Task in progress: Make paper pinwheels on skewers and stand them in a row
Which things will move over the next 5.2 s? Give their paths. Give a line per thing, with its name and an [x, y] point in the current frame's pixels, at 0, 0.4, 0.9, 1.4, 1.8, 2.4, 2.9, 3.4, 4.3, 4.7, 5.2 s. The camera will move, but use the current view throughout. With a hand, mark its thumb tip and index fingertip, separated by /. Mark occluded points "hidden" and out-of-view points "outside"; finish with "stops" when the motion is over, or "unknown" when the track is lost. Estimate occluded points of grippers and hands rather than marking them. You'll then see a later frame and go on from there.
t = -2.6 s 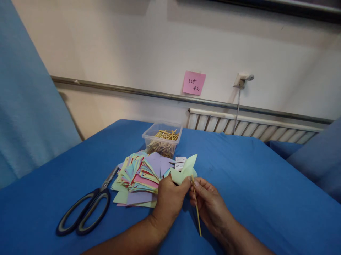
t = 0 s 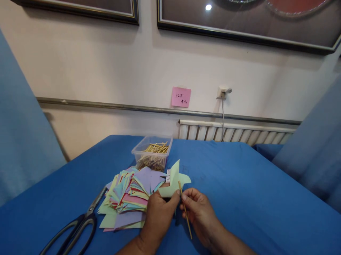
green paper pinwheel on a skewer: [176, 182] [185, 183] [183, 182] [178, 182] [176, 185] [176, 186] [174, 181] [173, 183] [176, 179] [172, 183] [168, 180]
left hand: [181, 192]/[180, 195] [185, 196]/[183, 184] [172, 182]/[170, 174] [179, 186]/[184, 184] [178, 186]/[180, 184] [178, 186]/[180, 187] [171, 182]/[171, 191] [173, 182]/[173, 189] [173, 183]/[175, 189] [172, 183]/[171, 190] [170, 181]/[168, 186]
right hand: [182, 195]/[183, 199] [186, 189]/[183, 191] [184, 189]/[180, 185] [179, 195]/[175, 189] [177, 198]/[172, 191] [176, 201]/[170, 194] [171, 207]/[174, 212] [169, 210]/[173, 214] [173, 204]/[175, 210] [168, 213]/[172, 216] [163, 227]/[170, 224]

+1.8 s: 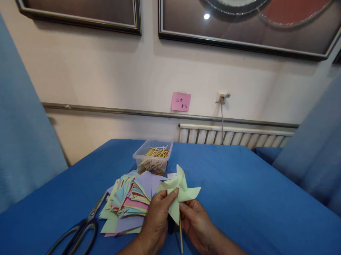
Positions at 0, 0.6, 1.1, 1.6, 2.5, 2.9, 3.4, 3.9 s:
green paper pinwheel on a skewer: [177, 189] [177, 190] [175, 185] [174, 187] [177, 183] [174, 187] [170, 184] [170, 184]
left hand: [180, 190]/[182, 188] [179, 190]/[181, 191] [172, 186]/[172, 195] [174, 186]/[175, 193] [174, 187]/[176, 193] [174, 187]/[172, 194] [172, 185]/[170, 190] [171, 185]/[170, 191]
right hand: [179, 201]/[173, 195] [177, 205]/[172, 198] [172, 211]/[175, 216] [171, 214]/[174, 218] [174, 208]/[177, 214] [170, 217]/[174, 221] [165, 232]/[171, 229] [165, 229]/[171, 228]

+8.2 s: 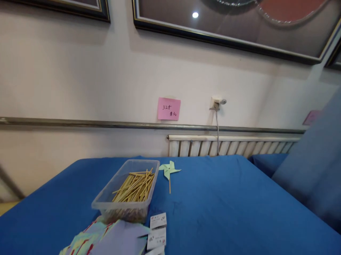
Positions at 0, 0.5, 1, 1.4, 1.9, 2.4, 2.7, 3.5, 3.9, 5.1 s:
purple slit paper square: [124, 239] [124, 239] [124, 239] [124, 239] [133, 235] [131, 223] outside outside [188, 228] [162, 246]
clear plastic tub of skewers: [129, 192] [129, 192] [129, 192] [129, 192] [129, 192] [129, 192] [129, 192] [120, 201] [112, 217] [112, 217]

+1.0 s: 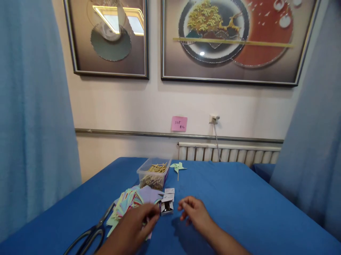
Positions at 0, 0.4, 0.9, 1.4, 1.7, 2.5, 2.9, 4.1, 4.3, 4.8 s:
purple slit paper square: [149, 194] [149, 194] [156, 193] [157, 182] [181, 204] [178, 208] [187, 192] [172, 195] [174, 198] [177, 199]
left hand: [158, 218]/[159, 218] [154, 182]/[154, 183] [154, 196]/[153, 197] [153, 184]/[154, 182] [174, 205]/[180, 206] [145, 176]/[147, 179] [176, 190]/[175, 188] [172, 191]/[172, 186] [174, 192]/[175, 188] [177, 195]/[179, 195]
right hand: [183, 206]/[182, 208] [182, 201]/[182, 204] [182, 210]/[179, 211] [180, 203]/[178, 209] [189, 194]/[179, 199] [184, 198]/[179, 197] [193, 190]/[190, 188] [187, 205]/[185, 193] [185, 210]/[179, 201] [183, 205]/[181, 211]

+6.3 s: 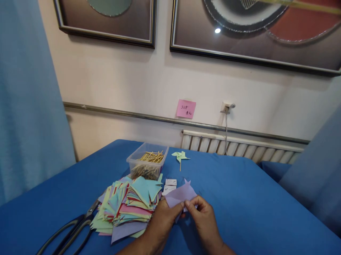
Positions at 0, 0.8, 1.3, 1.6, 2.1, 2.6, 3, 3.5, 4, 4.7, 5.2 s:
purple slit paper square: [182, 198] [185, 213] [190, 199] [187, 202] [186, 201] [174, 188] [178, 194] [178, 195] [181, 196] [181, 196] [187, 213]
left hand: [187, 201]/[189, 201] [187, 215]/[193, 210] [190, 206]/[189, 207] [187, 204]/[186, 208] [186, 203]/[185, 205] [174, 189]/[173, 190] [178, 193]/[175, 197] [178, 193]/[177, 196] [186, 198]/[186, 196] [186, 200]/[185, 198] [187, 216]/[187, 214]
right hand: [186, 202]/[188, 212] [184, 211]/[186, 193] [194, 197]/[193, 193] [191, 201]/[190, 194] [191, 200]/[188, 195] [185, 210]/[186, 197] [184, 215]/[180, 207] [184, 213]/[182, 212] [189, 202]/[190, 210] [188, 203]/[190, 206] [188, 211]/[186, 196]

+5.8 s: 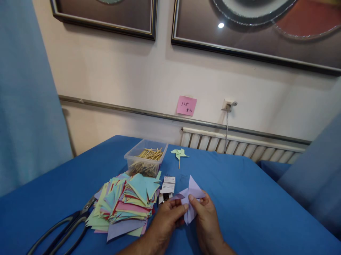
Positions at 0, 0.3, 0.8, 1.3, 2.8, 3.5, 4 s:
purple slit paper square: [190, 198] [186, 201] [176, 191] [177, 190] [181, 200] stops
left hand: [189, 204]/[190, 202] [188, 202]/[189, 195] [177, 191]/[180, 188] [176, 190]/[180, 187] [186, 202]/[185, 199] [183, 200]/[184, 201] [183, 199]/[184, 202]
right hand: [192, 197]/[194, 189] [188, 199]/[190, 191] [194, 196]/[195, 185] [182, 211]/[180, 203] [186, 201]/[188, 209] stops

